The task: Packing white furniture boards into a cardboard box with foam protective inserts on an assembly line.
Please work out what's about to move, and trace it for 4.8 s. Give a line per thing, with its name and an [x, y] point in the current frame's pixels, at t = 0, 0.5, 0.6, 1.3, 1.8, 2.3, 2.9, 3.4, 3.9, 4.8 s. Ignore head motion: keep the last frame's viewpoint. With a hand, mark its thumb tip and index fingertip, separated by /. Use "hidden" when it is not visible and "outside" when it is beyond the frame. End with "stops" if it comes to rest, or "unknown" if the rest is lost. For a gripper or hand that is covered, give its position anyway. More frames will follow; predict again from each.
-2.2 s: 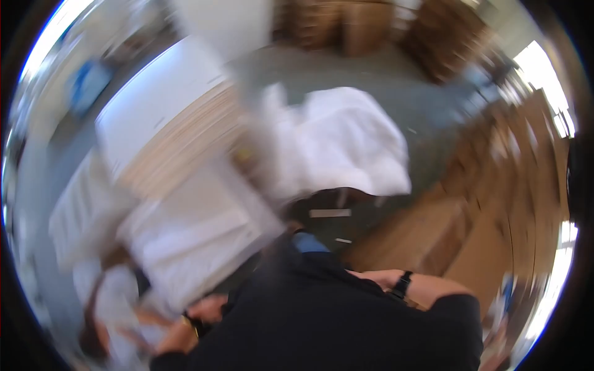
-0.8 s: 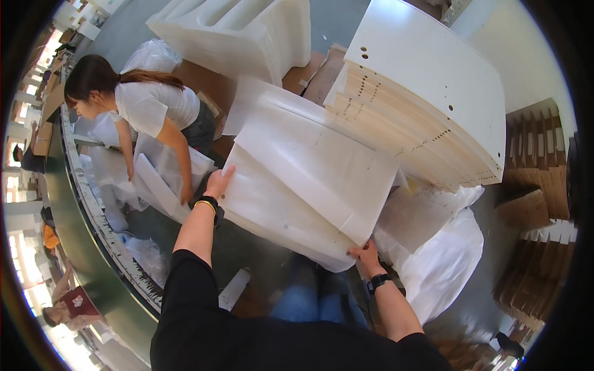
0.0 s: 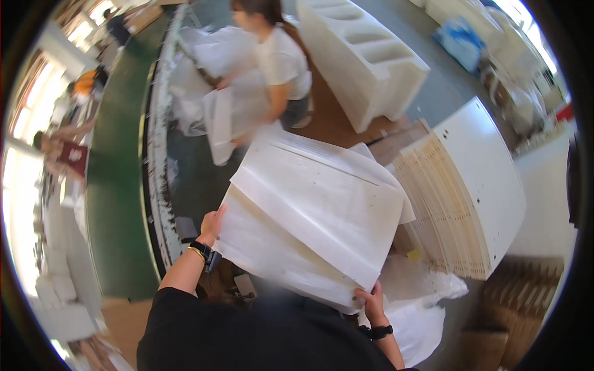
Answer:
foam-wrapped white board bundle: [311, 221] [234, 240] [218, 239] [127, 284] [109, 292] [105, 297] [111, 289] [121, 286] [127, 282] [115, 267]
long white foam strip: [299, 230] [240, 239] [225, 239] [120, 275] [97, 286] [97, 290] [106, 286] [119, 283] [123, 280] [96, 285]
left hand: [224, 207]/[223, 223] [186, 272]/[195, 279] [180, 280]/[189, 286] [149, 337]/[153, 335] [141, 350]/[147, 347] [129, 341]/[136, 340] [143, 326]/[148, 325] [155, 321]/[163, 323] [145, 317]/[152, 319] [146, 273]/[134, 258]
right hand: [358, 290]/[364, 278] [355, 239]/[357, 233] [344, 228]/[346, 221] [167, 192]/[171, 186] [103, 216]/[109, 213] [92, 233]/[98, 230] [90, 236]/[96, 231] [100, 233]/[105, 229] [109, 223]/[105, 218] [100, 248]/[91, 247]

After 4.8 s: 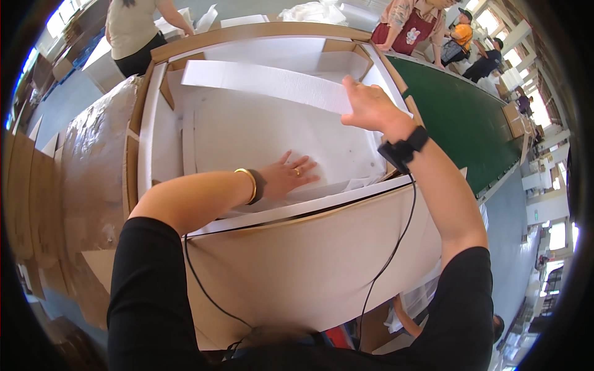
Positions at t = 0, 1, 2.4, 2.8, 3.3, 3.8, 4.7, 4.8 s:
long white foam strip: [269, 82] [301, 142] [320, 189] [321, 186] [318, 184] hidden hidden hidden
left hand: [289, 195]/[316, 178] [288, 192]/[291, 181] [252, 205]/[246, 197] [252, 201]/[250, 200] [252, 195]/[248, 198] [276, 170]/[268, 172] [249, 333]/[255, 325] [251, 333]/[256, 326]
right hand: [346, 119]/[349, 92] [377, 145]/[371, 132] [399, 172]/[392, 168] [396, 170]/[398, 162] [396, 163]/[396, 159] [349, 297]/[339, 286] outside outside

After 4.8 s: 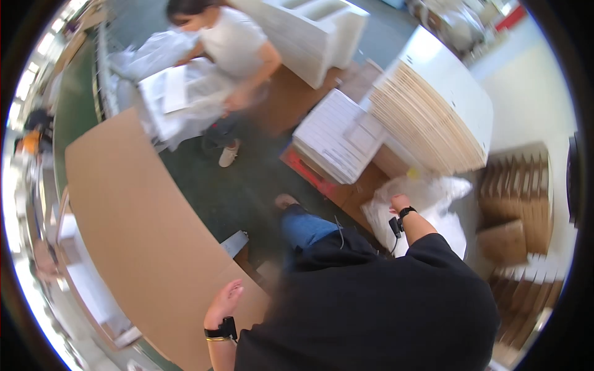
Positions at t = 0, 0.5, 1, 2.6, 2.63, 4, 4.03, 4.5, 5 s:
thin white foam sheet: [432, 227] [432, 227] [442, 235] [489, 222] [490, 224] [501, 204] [501, 203] [493, 219] [492, 201]
left hand: [240, 288]/[239, 281] [265, 232]/[265, 228] [302, 217]/[299, 216] [445, 233]/[439, 232] [443, 232]/[437, 231] [451, 231]/[447, 233] [452, 231]/[447, 232] [430, 197]/[431, 203] [395, 150]/[397, 156]
right hand: [392, 198]/[389, 198] [405, 240]/[404, 243] [401, 230]/[409, 239] [471, 235]/[463, 229] [474, 235]/[468, 228] [451, 245]/[444, 245] [450, 245]/[443, 244] [474, 274]/[469, 270] [473, 274]/[475, 274]

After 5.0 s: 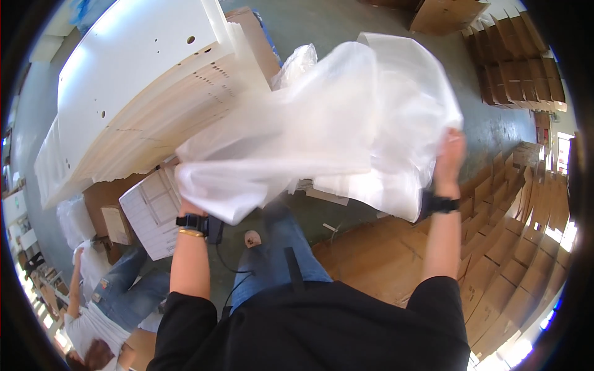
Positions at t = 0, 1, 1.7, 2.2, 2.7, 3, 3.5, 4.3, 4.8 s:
thin white foam sheet: [316, 134] [197, 204] [133, 304] [113, 197] [108, 169] [108, 154] [102, 138] [78, 95] [97, 96]
left hand: [192, 169]/[204, 162] [137, 271]/[134, 271] [107, 270]/[104, 264] [72, 168]/[72, 169] [84, 143]/[88, 143] [83, 143]/[87, 143] [82, 156]/[85, 160] [65, 102]/[56, 87] [104, 150]/[96, 123]
right hand: [453, 139]/[455, 132] [314, 137]/[315, 129] [236, 140]/[235, 127] [227, 27]/[240, 25] [231, 24]/[243, 21] [237, 22]/[250, 21] [243, 41]/[254, 43] outside outside

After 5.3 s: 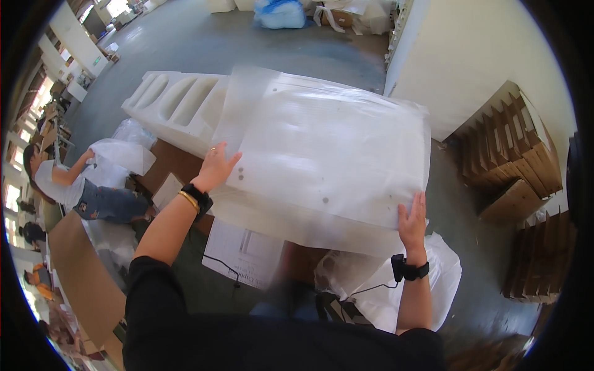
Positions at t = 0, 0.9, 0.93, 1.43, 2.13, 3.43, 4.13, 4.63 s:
thin white foam sheet: [325, 158] [275, 205] [273, 211] [224, 263] [241, 253] [171, 226] stops
white drilled furniture board: [329, 153] [284, 200] [282, 206] [234, 256] [251, 246] [234, 252] stops
white drilled furniture board: hidden [356, 116] [356, 116] [356, 116] [356, 116] [339, 143] [340, 192] [308, 246]
left hand: [240, 153]/[226, 141] [190, 175]/[189, 188] [185, 183]/[184, 196] [162, 242]/[161, 253] [198, 235]/[191, 228] [243, 167]/[245, 158] [264, 217]/[269, 214] [231, 235]/[230, 240]
right hand: [401, 206]/[417, 194] [360, 273]/[368, 259] [354, 280]/[363, 267] [289, 325]/[301, 315] [297, 298]/[306, 291] [394, 201]/[383, 212] [412, 265]/[413, 257] [358, 341]/[371, 320]

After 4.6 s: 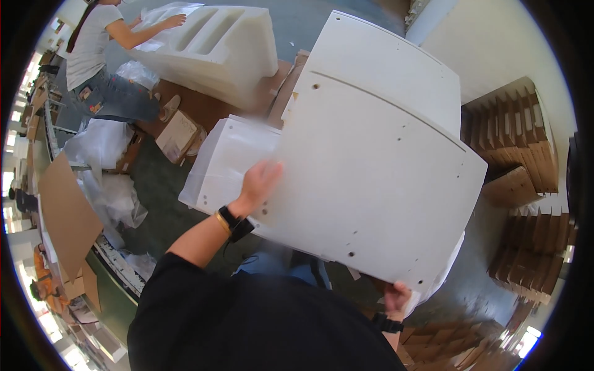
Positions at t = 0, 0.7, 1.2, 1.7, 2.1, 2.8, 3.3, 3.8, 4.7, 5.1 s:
white drilled furniture board: [367, 181] [276, 207] [275, 195] [276, 189] [279, 187] [276, 185] [260, 178] [269, 180] stops
thin white foam sheet: [421, 248] [421, 248] [421, 248] [421, 248] [421, 248] [421, 248] [421, 248] [423, 243] [434, 251] [416, 253]
left hand: [279, 166]/[273, 174] [203, 202]/[198, 212] [206, 186]/[199, 195] [211, 181]/[202, 184] [212, 182]/[205, 180] [201, 192]/[202, 197] [188, 188]/[184, 189] [243, 228]/[241, 222] [393, 257]/[398, 249] [333, 251]/[333, 255]
right hand: [395, 286]/[405, 265] [309, 286]/[311, 270] [300, 263]/[301, 255] [302, 253]/[301, 249] [298, 250]/[293, 250] [315, 255]/[323, 251] [355, 255]/[357, 250] [400, 216]/[415, 211] [441, 283]/[443, 279] [441, 257]/[447, 252]

